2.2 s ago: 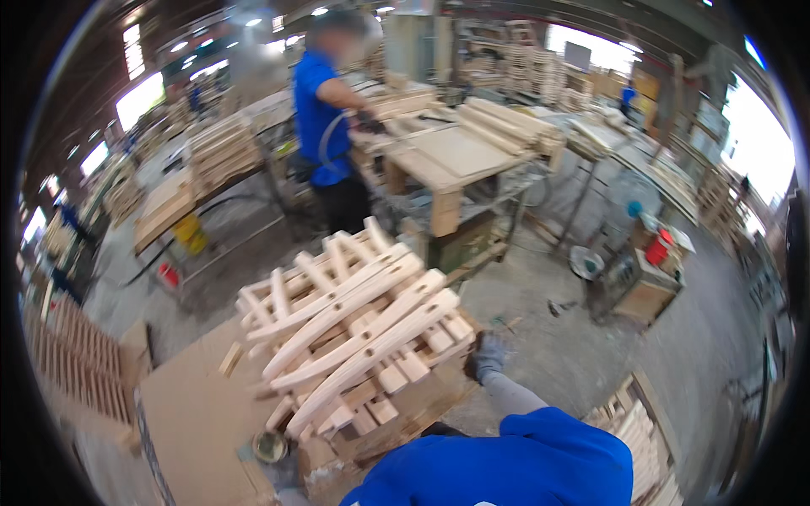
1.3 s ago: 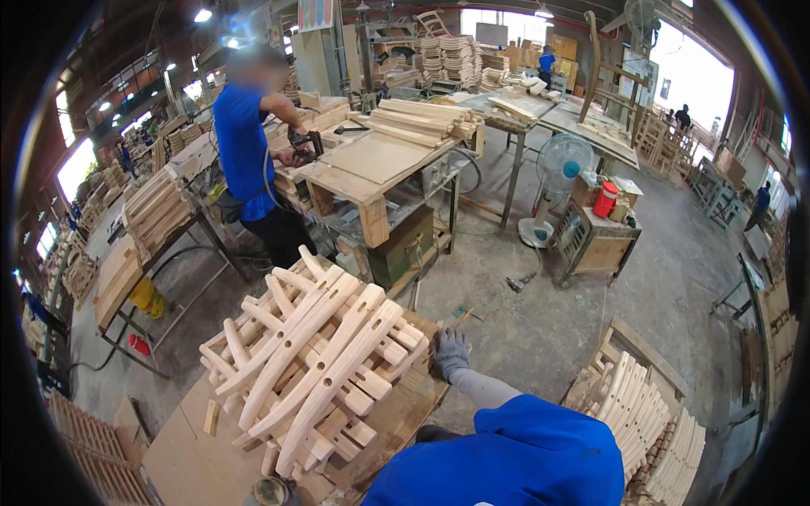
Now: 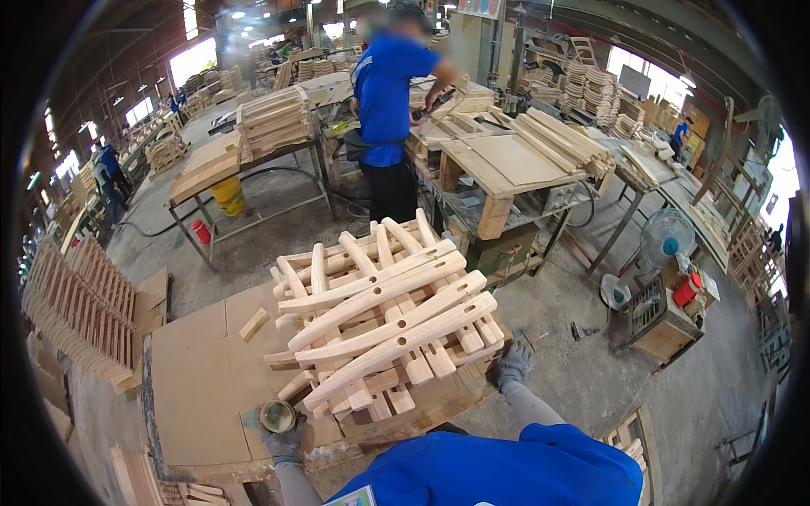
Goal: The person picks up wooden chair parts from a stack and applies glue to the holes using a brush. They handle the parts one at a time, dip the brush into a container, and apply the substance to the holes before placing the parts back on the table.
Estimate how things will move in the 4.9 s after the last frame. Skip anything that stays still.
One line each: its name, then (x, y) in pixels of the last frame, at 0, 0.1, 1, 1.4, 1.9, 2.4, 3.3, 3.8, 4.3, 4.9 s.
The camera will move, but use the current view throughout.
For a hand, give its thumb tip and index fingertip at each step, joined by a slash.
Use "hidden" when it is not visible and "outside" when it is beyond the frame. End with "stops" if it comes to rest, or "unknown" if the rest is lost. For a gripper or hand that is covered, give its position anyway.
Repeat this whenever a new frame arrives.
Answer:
left hand: (264, 414)/(268, 403) (264, 416)/(267, 404) (255, 412)/(274, 402) (259, 408)/(278, 397) (301, 421)/(272, 410) (306, 412)/(279, 400) (306, 418)/(282, 408) (307, 415)/(283, 406) (305, 414)/(285, 402) (299, 413)/(283, 403)

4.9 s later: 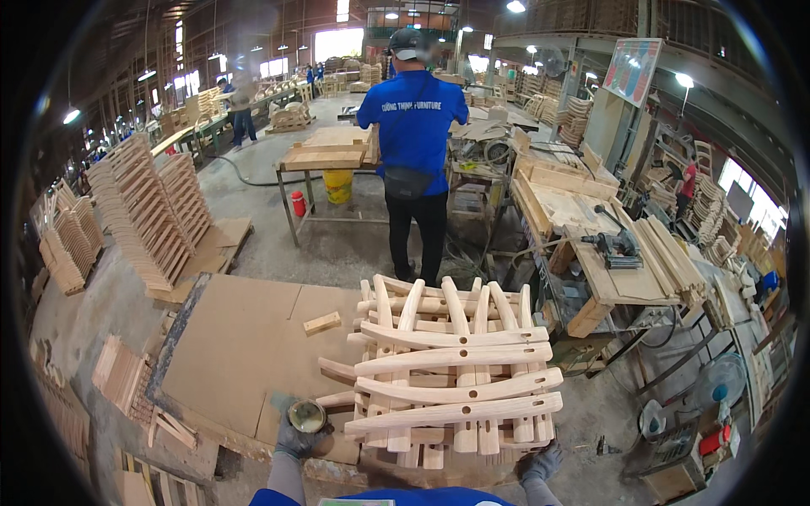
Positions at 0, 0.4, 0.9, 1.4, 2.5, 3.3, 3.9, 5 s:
small round glue cup: (306, 416) (308, 416) (306, 415) (303, 415) (316, 423) (317, 444) (287, 357) (311, 325)
thin glue brush: hidden hidden hidden hidden (576, 446) (582, 454) (484, 458) hidden
left hand: (329, 424)/(317, 407) (312, 409)/(317, 403) (320, 416)/(311, 401) (294, 404)/(306, 401) (306, 415)/(317, 407) (297, 432)/(319, 430) (270, 341)/(278, 337) (261, 410)/(266, 394)
right hand: (537, 444)/(551, 438) (543, 445)/(556, 438) (542, 442)/(554, 437) (530, 448)/(547, 440) (544, 446)/(556, 436) (562, 443)/(566, 440) (459, 463)/(462, 449) (320, 477)/(322, 466)

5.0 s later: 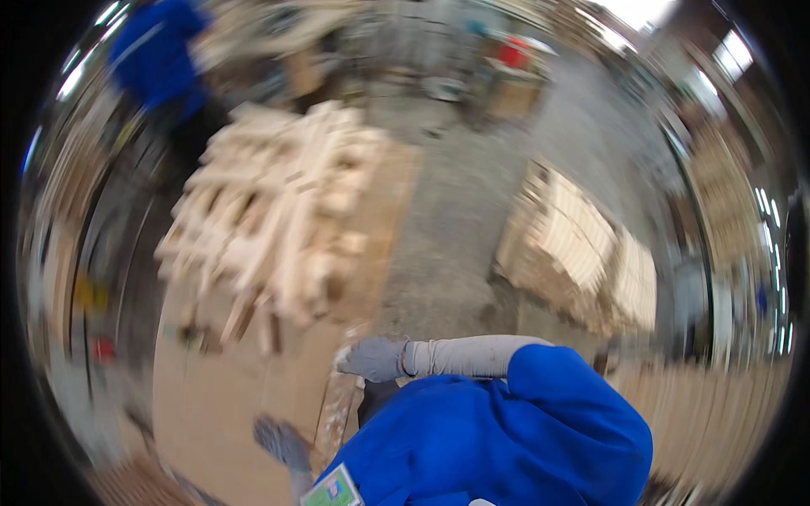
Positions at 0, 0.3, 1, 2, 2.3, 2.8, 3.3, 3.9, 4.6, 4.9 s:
pair of curved wooden chair parts: hidden (618, 271) (618, 271) (618, 265) (620, 263) (617, 266) (628, 262) (630, 268) (607, 247) (607, 247)
left hand: (285, 420)/(265, 411) (354, 366)/(336, 354) (488, 243)/(481, 234) (590, 274)/(583, 254) (592, 273)/(589, 254) (592, 274)/(593, 255) (598, 280)/(587, 259) (584, 266)/(575, 242) stops
right hand: (359, 367)/(345, 363) (527, 333)/(522, 325) (560, 277)/(565, 271) (612, 270)/(623, 269) (612, 268)/(624, 266) (609, 271)/(622, 263) (623, 280)/(632, 267) (618, 284)/(611, 278) (610, 270)/(620, 261) (618, 279)/(632, 282)

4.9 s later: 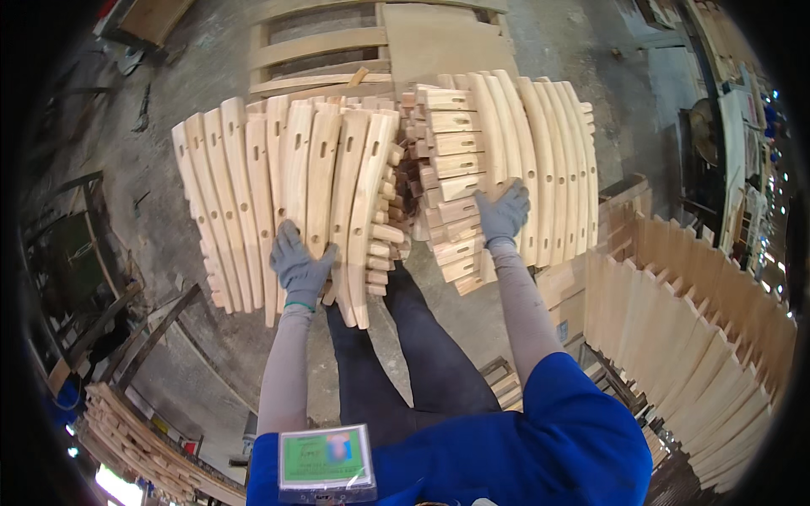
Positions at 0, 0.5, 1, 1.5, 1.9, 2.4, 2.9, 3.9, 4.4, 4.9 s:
bunch of curved wooden chair parts: (308, 202) (306, 212) (300, 209) (317, 225) (326, 226) (350, 300) outside outside outside outside
pair of curved wooden chair parts: (502, 171) (456, 195) (386, 234) (371, 217) hidden hidden hidden hidden hidden hidden
left hand: (334, 249)/(285, 220) (330, 249)/(283, 226) (336, 266)/(296, 252) (344, 269)/(295, 255) (335, 243)/(328, 230) (387, 333)/(367, 291) outside/(252, 495) outside outside outside/(245, 501)
right hand: (475, 194)/(523, 180) (461, 234)/(481, 175) (384, 255)/(354, 269) (377, 236)/(386, 216) (368, 231)/(369, 225) (425, 298)/(426, 276) (295, 453)/(288, 400) outside outside (247, 505)/(242, 496)

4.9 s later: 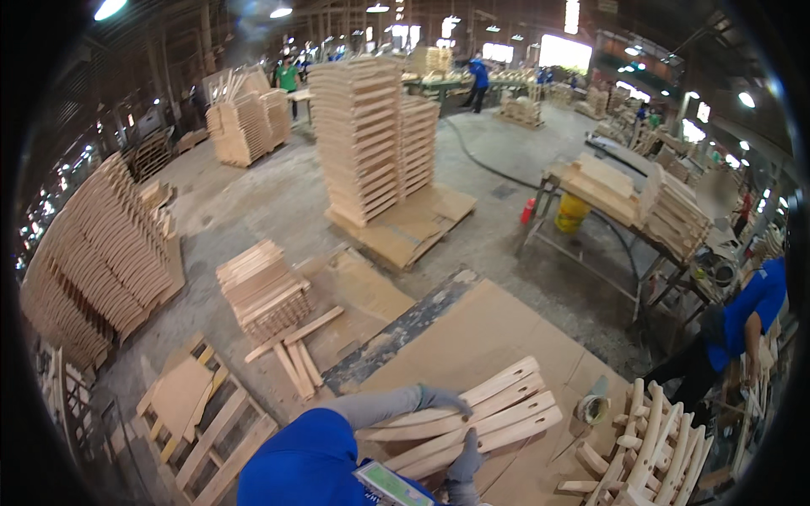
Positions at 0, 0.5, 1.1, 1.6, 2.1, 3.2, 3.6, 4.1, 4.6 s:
bunch of curved wooden chair parts: (466, 420) (479, 416) (488, 413) (480, 416) (479, 419) (479, 414) (479, 410) (480, 430) (603, 483)
pair of curved wooden chair parts: outside outside outside outside outside (683, 422) stops
left hand: (473, 413)/(475, 412) (474, 403)/(471, 393) (493, 405)/(484, 387) (479, 424)/(498, 376) (481, 421)/(499, 372) (481, 428)/(480, 374) (483, 402)/(473, 394) (472, 413)/(473, 428) (618, 476)/(601, 475)
right hand: (472, 432)/(480, 430) (472, 435)/(482, 438) (453, 423)/(463, 419) (577, 495)/(613, 466) outside/(665, 501) (609, 461)/(620, 435) (483, 420)/(471, 419) (482, 446)/(473, 442) outside/(587, 484)

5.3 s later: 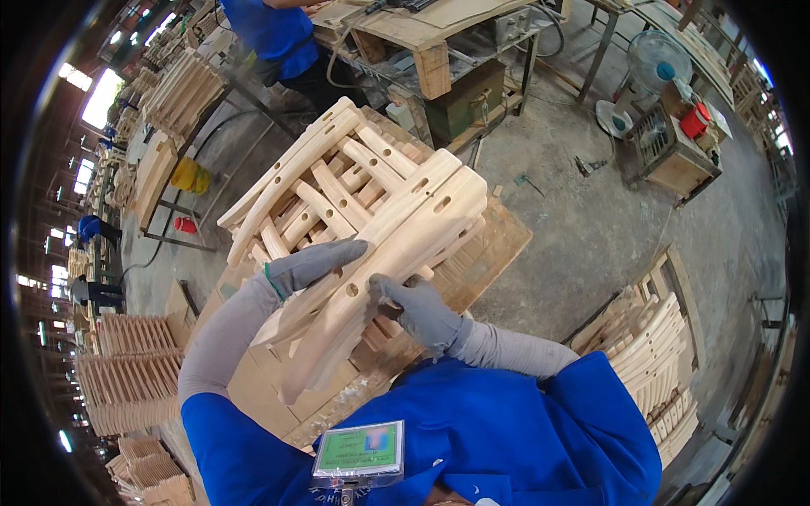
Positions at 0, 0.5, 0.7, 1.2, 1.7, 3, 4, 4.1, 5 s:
bunch of curved wooden chair parts: (373, 266) (363, 255) (356, 246) (365, 258) (352, 260) (347, 270) stops
left hand: (364, 245)/(370, 252) (358, 286)/(331, 216) (331, 239)/(308, 184) (364, 237)/(341, 201) (394, 299)/(372, 243) (399, 292)/(374, 234) stops
right hand: (379, 287)/(374, 283) (419, 312)/(410, 309) (420, 318)/(411, 311) (420, 313)/(407, 303) (420, 310)/(408, 304) (418, 275)/(407, 279) (420, 273)/(407, 274) (421, 272)/(409, 272) unknown

